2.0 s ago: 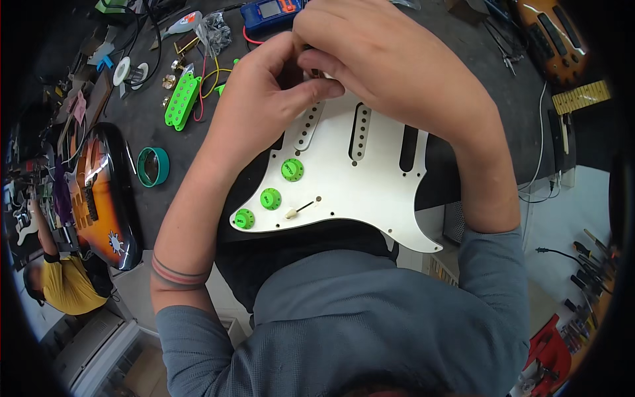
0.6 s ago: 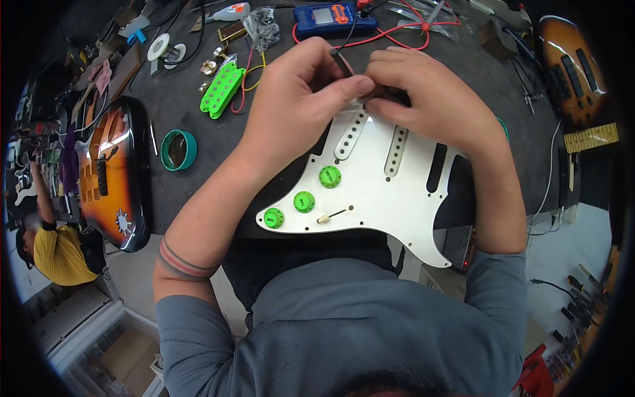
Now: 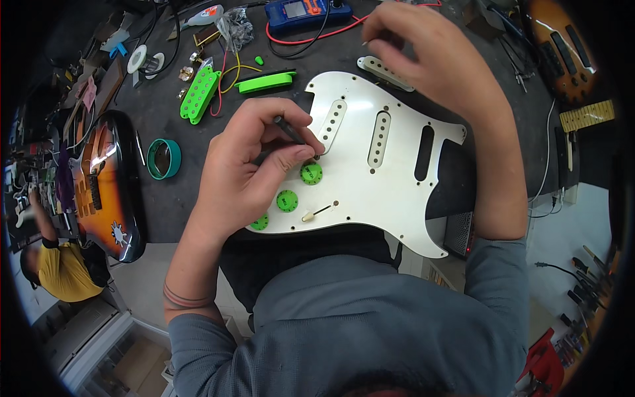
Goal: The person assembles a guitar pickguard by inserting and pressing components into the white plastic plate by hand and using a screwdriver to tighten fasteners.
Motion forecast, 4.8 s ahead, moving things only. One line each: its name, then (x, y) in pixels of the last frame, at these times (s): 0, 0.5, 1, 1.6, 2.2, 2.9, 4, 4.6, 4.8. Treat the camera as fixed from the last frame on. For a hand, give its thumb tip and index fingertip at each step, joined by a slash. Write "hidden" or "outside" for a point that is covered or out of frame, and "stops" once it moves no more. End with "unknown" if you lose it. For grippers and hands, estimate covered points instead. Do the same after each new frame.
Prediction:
small black and orange screwdriver: (292, 132) (294, 139) (296, 144) hidden hidden hidden (312, 134) (311, 135) (271, 119)
small metal screw: (364, 44) (375, 47) (386, 51) stops
left hand: (304, 150)/(301, 120) (294, 152)/(299, 125) (300, 150)/(302, 128) (289, 164)/(289, 136) (316, 144)/(299, 142) (325, 157)/(318, 132) (325, 156)/(316, 137) (324, 156)/(312, 133) (296, 134)/(285, 125)
right hand: (376, 51)/(375, 42) (401, 46)/(397, 43) (389, 31)/(391, 26) (290, 162)/(294, 145) (296, 145)/(308, 115) (303, 149)/(308, 127) (330, 139)/(313, 128) (325, 135)/(307, 128) (340, 125)/(323, 115)

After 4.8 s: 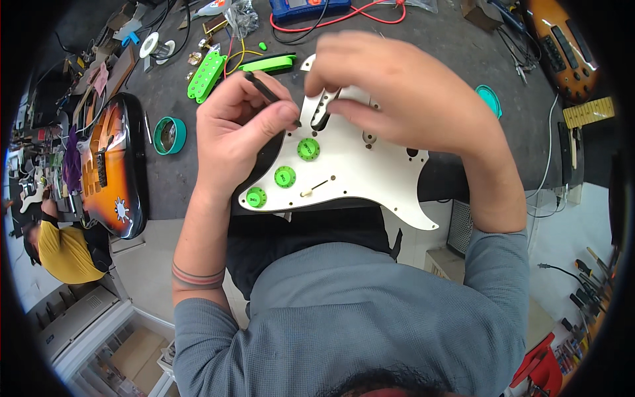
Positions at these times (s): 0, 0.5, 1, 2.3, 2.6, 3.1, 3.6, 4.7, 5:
white pickguard with green knobs: (357, 159) (357, 159) (357, 159) (351, 186) (353, 170) (359, 154) (350, 129) stops
small black and orange screwdriver: (270, 96) (241, 85) (242, 85) (225, 176) (250, 188) (311, 161) (328, 162) hidden hidden
small metal screw: (315, 133) (332, 76) (349, 26) (379, 25) stops
left hand: (293, 110)/(283, 102) (248, 88)/(254, 83) (242, 83)/(261, 80) (251, 194)/(233, 188) (255, 189)/(263, 170) (321, 169)/(324, 159) (324, 170)/(331, 159) (339, 184)/(331, 176) (337, 189)/(332, 180)
right hand: (335, 102)/(318, 92) (319, 136)/(317, 127) (360, 39)/(359, 26) (316, 159)/(314, 145) (321, 142)/(312, 129) (332, 128)/(321, 120) (344, 107)/(335, 104) (371, 197)/(373, 186) (360, 194)/(378, 188)

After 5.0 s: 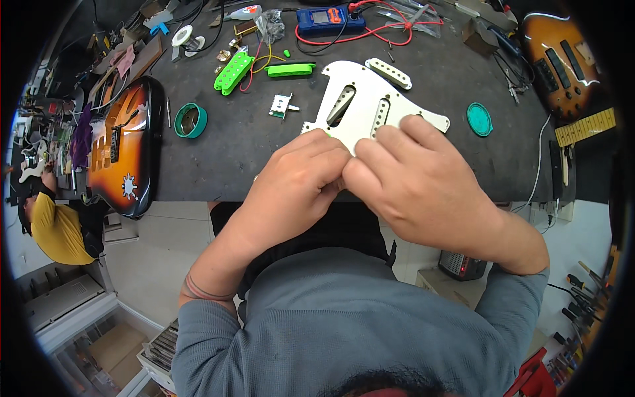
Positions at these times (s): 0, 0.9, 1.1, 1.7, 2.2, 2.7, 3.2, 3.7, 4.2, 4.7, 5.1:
left hand: (343, 182)/(340, 171) (342, 176)/(339, 166) (345, 172)/(338, 159) (340, 181)/(344, 168) (342, 172)/(337, 164) (336, 170)/(336, 162) (345, 173)/(345, 147) (335, 162)/(337, 144) (343, 159)/(336, 144) (340, 163)/(340, 146) (343, 163)/(335, 149)
right hand: (364, 185)/(380, 179) (362, 178)/(377, 174) (366, 181)/(374, 174) (365, 184)/(373, 177) (363, 179)/(374, 176) (354, 173)/(377, 167) (350, 161)/(364, 154) (348, 160)/(359, 158) (356, 158)/(367, 155) (351, 162)/(353, 151) (359, 165)/(359, 150)

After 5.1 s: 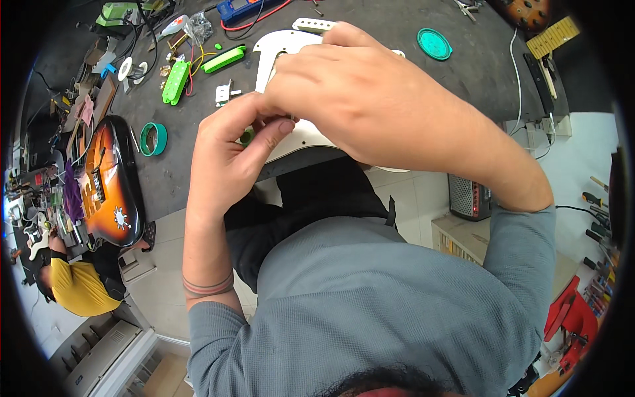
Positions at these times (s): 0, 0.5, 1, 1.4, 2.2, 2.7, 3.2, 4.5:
white pickguard with green knobs: (308, 132) (308, 132) (308, 132) (308, 132) (308, 132) (308, 132) (308, 132) (299, 79)
small black and orange screwdriver: hidden (253, 104) (221, 120) (254, 142) (254, 138) (258, 144) (259, 140) hidden
left hand: (294, 126)/(282, 115) (268, 111)/(255, 100) (227, 126)/(191, 85) (258, 150)/(238, 123) (259, 145)/(238, 124) (263, 145)/(247, 128) (260, 144)/(250, 127) (284, 154)/(259, 153)
right hand: (305, 122)/(298, 107) (297, 131)/(296, 119) (335, 44)/(333, 40) outside (288, 138)/(280, 133) (290, 128)/(291, 121) (245, 134)/(268, 112) (290, 167)/(284, 161)

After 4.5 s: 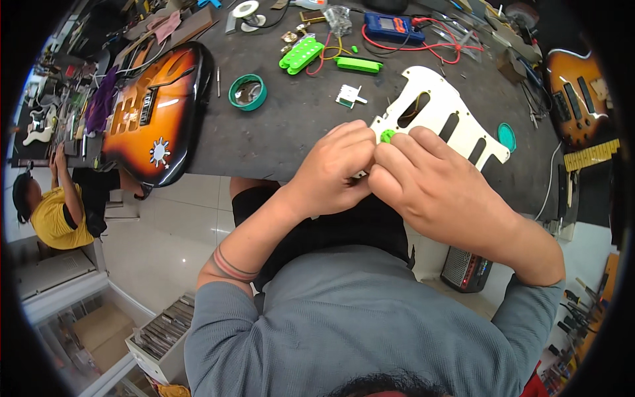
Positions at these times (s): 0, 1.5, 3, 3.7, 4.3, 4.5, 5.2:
white pickguard with green knobs: (433, 124) (428, 117) (430, 112) (423, 110) (425, 112) (411, 159) (411, 159)
small black and orange screwdriver: hidden hidden hidden hidden (399, 164) (427, 145) (491, 94)
left hand: (380, 174)/(366, 164) (395, 174)/(392, 158) (379, 177)/(383, 167) (364, 174)/(385, 153) (368, 164)/(398, 149) (376, 149)/(410, 132) (467, 87)/(474, 87)
right hand: (396, 189)/(400, 182) (408, 177)/(413, 173) (400, 179)/(403, 170) (405, 178)/(406, 169) (422, 173)/(422, 167) (454, 149)/(448, 145) (493, 104)/(500, 94)

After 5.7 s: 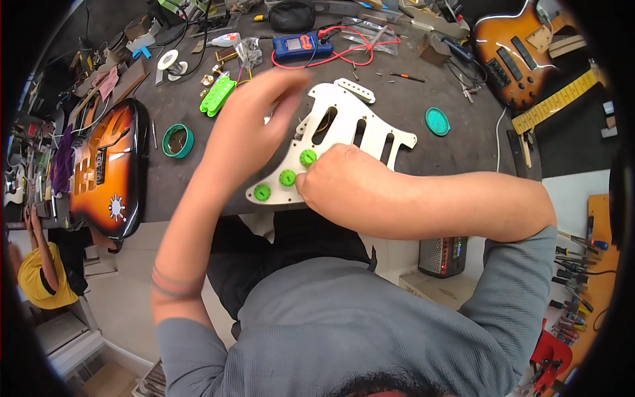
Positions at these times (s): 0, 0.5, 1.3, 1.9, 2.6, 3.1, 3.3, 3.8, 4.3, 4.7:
white pickguard with green knobs: (344, 137) (355, 136) (357, 142) (356, 153) (337, 176) (342, 173) (338, 175) (330, 172) (325, 174) (313, 154)
white single-coil pickup: (303, 125) (303, 125) (303, 125) (303, 125) (303, 125) (303, 125) (303, 125) (303, 125) (306, 116) (295, 90)
left hand: (299, 99)/(306, 81) (283, 189)/(286, 176) (280, 192)/(281, 176) (280, 188)/(286, 175) (268, 184)/(277, 172) (270, 172)/(279, 165) (265, 160)/(275, 157) (252, 151)/(261, 147) (250, 151)/(258, 148) (222, 132)/(234, 128)
right hand: (337, 187)/(330, 179) (344, 193)/(344, 184) (334, 205)/(336, 189) (353, 200)/(348, 192) (350, 162)/(353, 151) (374, 82)/(363, 72) (369, 88)/(355, 77) (347, 102)/(331, 79) (322, 125)/(315, 108) (307, 103)/(310, 87)

